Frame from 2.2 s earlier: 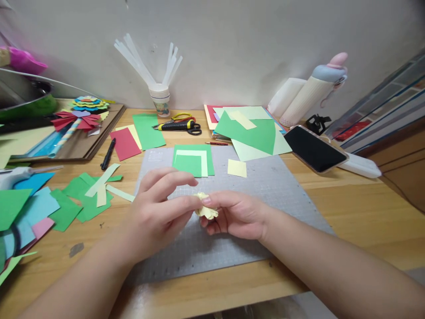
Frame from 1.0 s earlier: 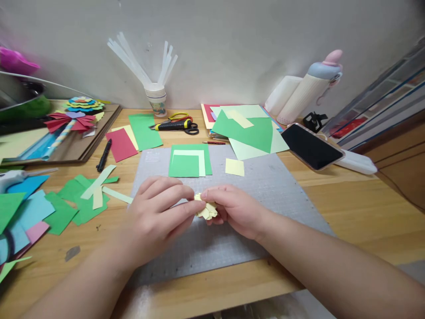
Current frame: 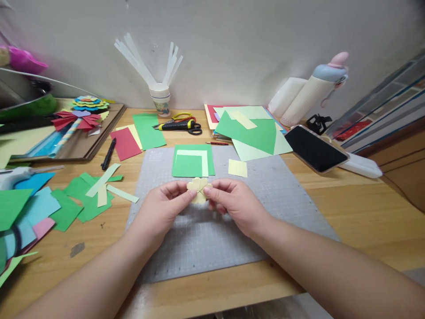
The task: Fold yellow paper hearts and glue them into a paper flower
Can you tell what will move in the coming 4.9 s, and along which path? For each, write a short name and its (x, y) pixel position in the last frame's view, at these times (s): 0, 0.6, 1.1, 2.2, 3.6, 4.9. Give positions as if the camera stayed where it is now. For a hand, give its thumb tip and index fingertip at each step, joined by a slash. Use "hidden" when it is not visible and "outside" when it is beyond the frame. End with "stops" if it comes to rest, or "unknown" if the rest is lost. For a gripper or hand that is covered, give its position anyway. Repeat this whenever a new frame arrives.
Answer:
left hand: (202, 191)/(200, 190) (197, 189)/(193, 198) (197, 189)/(191, 200) (199, 193)/(192, 203) (200, 188)/(195, 196) (207, 197)/(196, 204)

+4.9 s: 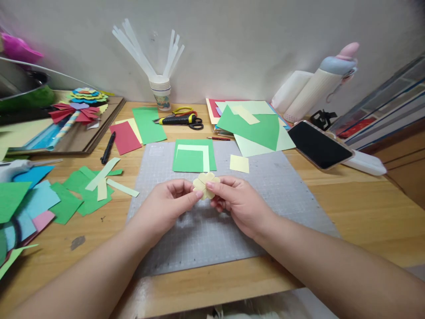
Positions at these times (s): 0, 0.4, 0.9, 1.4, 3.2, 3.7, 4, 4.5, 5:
yellow paper flower: (207, 186) (204, 188) (204, 188) (205, 190) (195, 201) (201, 199) stops
short yellow paper strip: (102, 190) (102, 190) (102, 190) (102, 190) (102, 190) (102, 190) (101, 187) (186, 204) (205, 201)
left hand: (208, 191)/(197, 199) (205, 194)/(192, 200) (208, 193)/(196, 201) (202, 183)/(197, 188) (17, 227)/(11, 211) (96, 184)/(97, 179) (115, 189)/(104, 192) (190, 192)/(181, 181) (202, 196)/(199, 191)
right hand: (205, 182)/(206, 191) (202, 186)/(205, 196) (202, 185)/(204, 197) (201, 189)/(205, 196) (191, 223)/(203, 220) (210, 193)/(198, 188) (215, 184)/(204, 184) (197, 210)/(194, 204) (204, 209)/(219, 215)

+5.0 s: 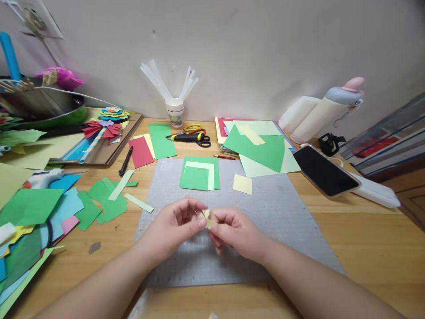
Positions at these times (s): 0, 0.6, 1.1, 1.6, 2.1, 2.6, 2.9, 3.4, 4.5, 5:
left hand: (206, 218)/(203, 211) (208, 224)/(203, 228) (208, 220)/(204, 225) (206, 221)/(204, 218) (206, 221)/(205, 222) (205, 217)/(201, 223) (205, 216)/(201, 223) (206, 217)/(203, 222) (204, 223)/(207, 219) (201, 221)/(204, 210)
right hand: (207, 230)/(220, 237) (205, 226)/(212, 237) (207, 225)/(212, 237) (205, 226)/(209, 225) (205, 223)/(210, 218) (205, 222)/(212, 226) (205, 222)/(214, 225) (205, 222)/(214, 226) (204, 221)/(212, 229) (210, 220)/(209, 221)

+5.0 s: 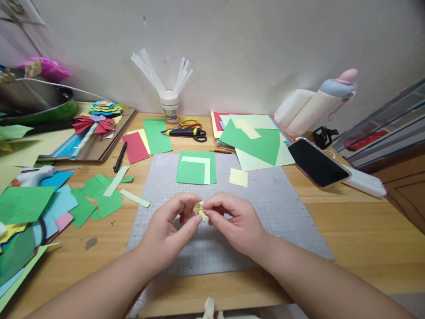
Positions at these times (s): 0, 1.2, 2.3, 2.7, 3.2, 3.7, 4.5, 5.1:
short yellow paper strip: (203, 215) (203, 226) (177, 198) (165, 192) (154, 185) stops
white hot glue gun: (35, 175) (35, 175) (35, 175) (35, 175) (35, 175) (35, 175) (35, 175) (16, 166)
long green paper sheet: (24, 205) (24, 205) (24, 205) (24, 205) (24, 205) (24, 205) (24, 205) (76, 200)
long pale yellow paper strip: (7, 177) (7, 177) (7, 177) (7, 177) (7, 177) (7, 177) outside outside
left hand: (197, 214)/(200, 203) (206, 219)/(197, 233) (185, 193)/(180, 188) (160, 183)/(155, 189) (53, 202)/(34, 190) outside outside (32, 177)/outside
right hand: (206, 212)/(204, 213) (201, 224)/(208, 227) (211, 193)/(213, 192) (213, 196)/(211, 189) (216, 190)/(214, 187) (214, 192)/(213, 189) stops

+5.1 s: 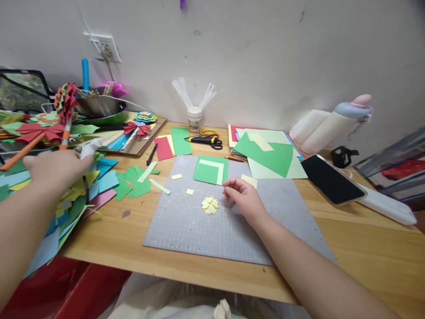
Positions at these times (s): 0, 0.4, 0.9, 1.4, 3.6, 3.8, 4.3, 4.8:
white hot glue gun: (88, 151) (108, 167) (140, 193) (154, 227) hidden hidden hidden (115, 226)
long green paper sheet: (128, 177) (157, 178) (188, 179) (196, 194) (113, 152) (102, 185) stops
light blue paper scrap: hidden hidden (163, 178) (179, 218) hidden hidden (108, 189) (108, 192)
long pale yellow paper strip: (58, 175) (54, 184) (48, 196) stops
right hand: (225, 188)/(224, 187) (225, 188)/(224, 186) (217, 198)/(219, 173) (212, 210)/(214, 210) (115, 195)/(116, 181) (115, 206)/(118, 204) (120, 187)/(115, 177) (211, 178)/(206, 176)

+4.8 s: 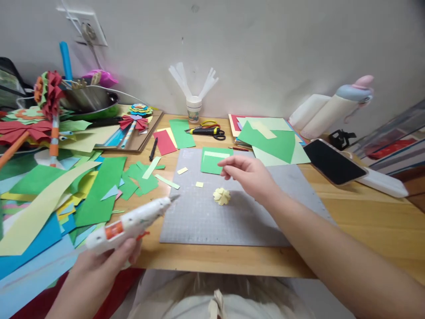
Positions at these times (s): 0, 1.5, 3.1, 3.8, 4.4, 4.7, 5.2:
white hot glue gun: (129, 226) (175, 190) (183, 174) (166, 177) (153, 179) (146, 170) (146, 170)
left hand: (139, 233)/(138, 243) (181, 193)/(173, 212) (190, 181)/(167, 198) unknown
right hand: (225, 168)/(220, 166) (245, 173)/(240, 171) (246, 174)/(240, 172) (246, 175)/(239, 173) stops

